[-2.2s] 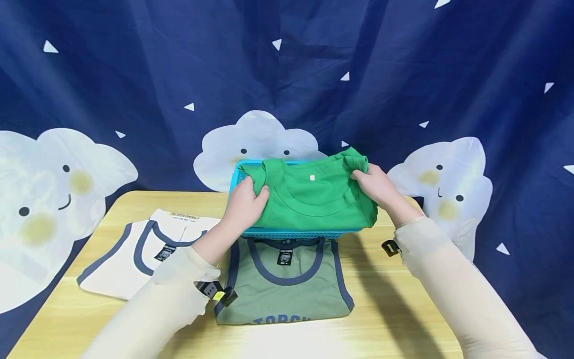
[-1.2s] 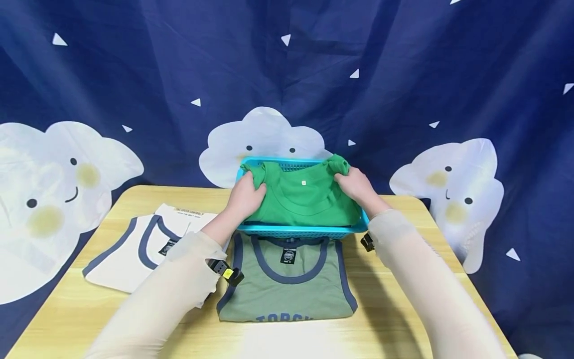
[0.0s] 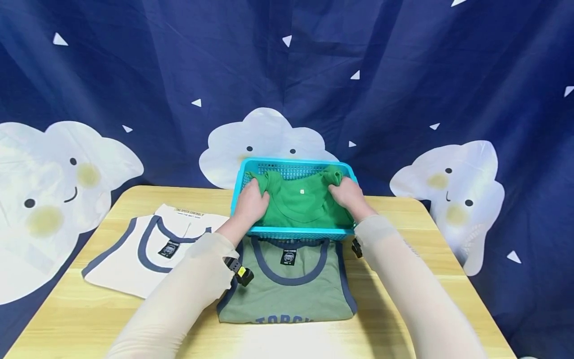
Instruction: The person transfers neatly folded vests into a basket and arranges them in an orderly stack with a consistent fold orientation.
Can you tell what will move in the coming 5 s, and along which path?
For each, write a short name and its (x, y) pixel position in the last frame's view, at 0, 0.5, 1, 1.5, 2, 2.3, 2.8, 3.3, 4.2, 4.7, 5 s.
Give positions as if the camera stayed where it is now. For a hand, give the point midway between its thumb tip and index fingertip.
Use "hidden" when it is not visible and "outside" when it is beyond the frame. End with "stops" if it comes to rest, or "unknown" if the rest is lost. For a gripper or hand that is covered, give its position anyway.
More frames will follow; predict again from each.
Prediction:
left hand: (261, 185) (259, 187) (257, 191) (256, 194) (255, 190) (258, 190) (256, 201) (256, 201) (252, 208) (246, 223) (245, 240)
right hand: (333, 187) (334, 190) (333, 190) (333, 191) (334, 195) (336, 190) (336, 197) (337, 196) (341, 206) (344, 217) (345, 231)

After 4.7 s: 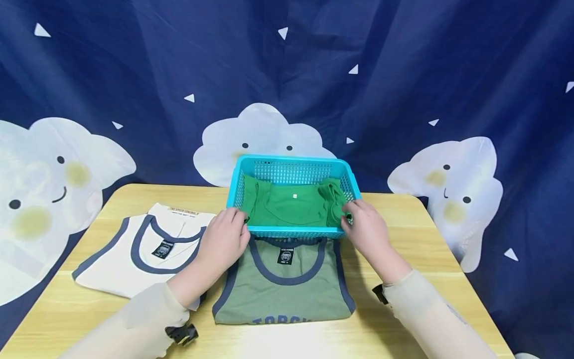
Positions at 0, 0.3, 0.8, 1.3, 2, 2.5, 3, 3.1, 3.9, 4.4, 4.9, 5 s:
left hand: (242, 222) (241, 240) (237, 264) (232, 266) (234, 271) (238, 275) (244, 272) (247, 272) (257, 260) (252, 253) (242, 246) (241, 244)
right hand: (342, 216) (343, 230) (338, 255) (337, 269) (330, 272) (326, 270) (319, 266) (316, 267) (312, 262) (316, 256) (324, 252) (324, 252)

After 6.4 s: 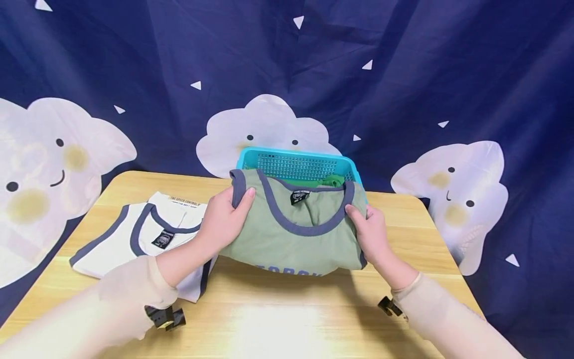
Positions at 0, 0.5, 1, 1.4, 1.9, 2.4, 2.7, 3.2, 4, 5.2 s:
olive vest with navy trim: (295, 228) (300, 207) (306, 191) (302, 185) (299, 191) (298, 196) (299, 200) (298, 202) stops
left hand: (247, 200) (251, 182) (259, 165) (261, 160) (260, 161) (260, 171) (262, 177) (258, 181) (255, 188) (253, 188)
right hand: (346, 212) (352, 191) (353, 170) (347, 164) (339, 172) (335, 181) (332, 186) (329, 189) (329, 195) (339, 200)

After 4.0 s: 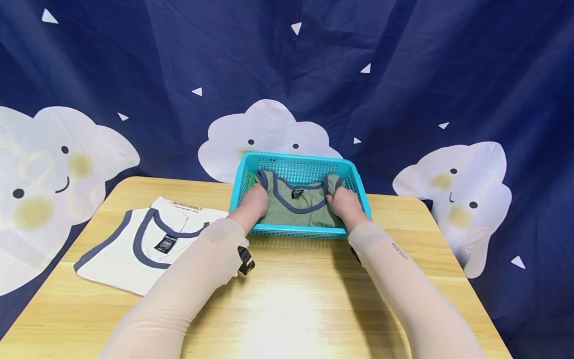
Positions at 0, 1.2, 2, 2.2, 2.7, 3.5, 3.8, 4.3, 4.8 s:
left hand: (256, 191) (254, 191) (257, 199) (256, 201) (250, 216) (204, 239) (185, 238) (149, 236) (131, 235)
right hand: (330, 197) (340, 203) (342, 207) (340, 209) (322, 219) (274, 249) (259, 257) (243, 261) (234, 258)

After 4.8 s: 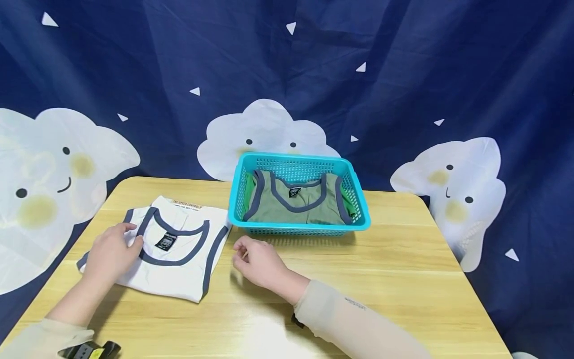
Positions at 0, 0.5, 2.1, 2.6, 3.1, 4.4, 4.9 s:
white vest with navy trim: (159, 252) (159, 252) (163, 245) (164, 252) (165, 251) (171, 214) (186, 202)
right hand: (233, 255) (225, 253) (203, 253) (204, 252) (199, 245) (199, 198) (215, 184)

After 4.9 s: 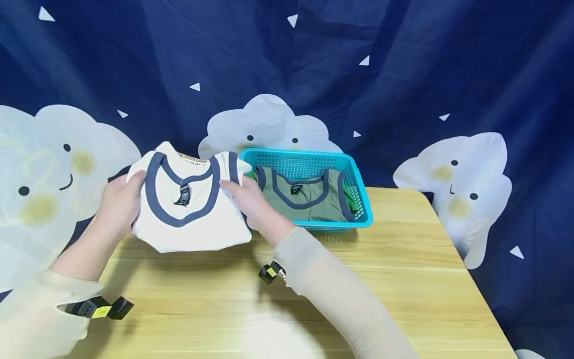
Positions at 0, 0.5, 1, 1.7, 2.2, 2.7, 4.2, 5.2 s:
white vest with navy trim: (187, 204) (218, 198) (250, 195) (280, 193) (293, 190) (296, 191) stops
left hand: (143, 176) (178, 173) (213, 170) (250, 172) (262, 172) (263, 174) (266, 175) (271, 183)
right hand: (216, 182) (245, 176) (275, 173) (305, 170) (317, 167) (325, 169) (326, 174) (315, 187)

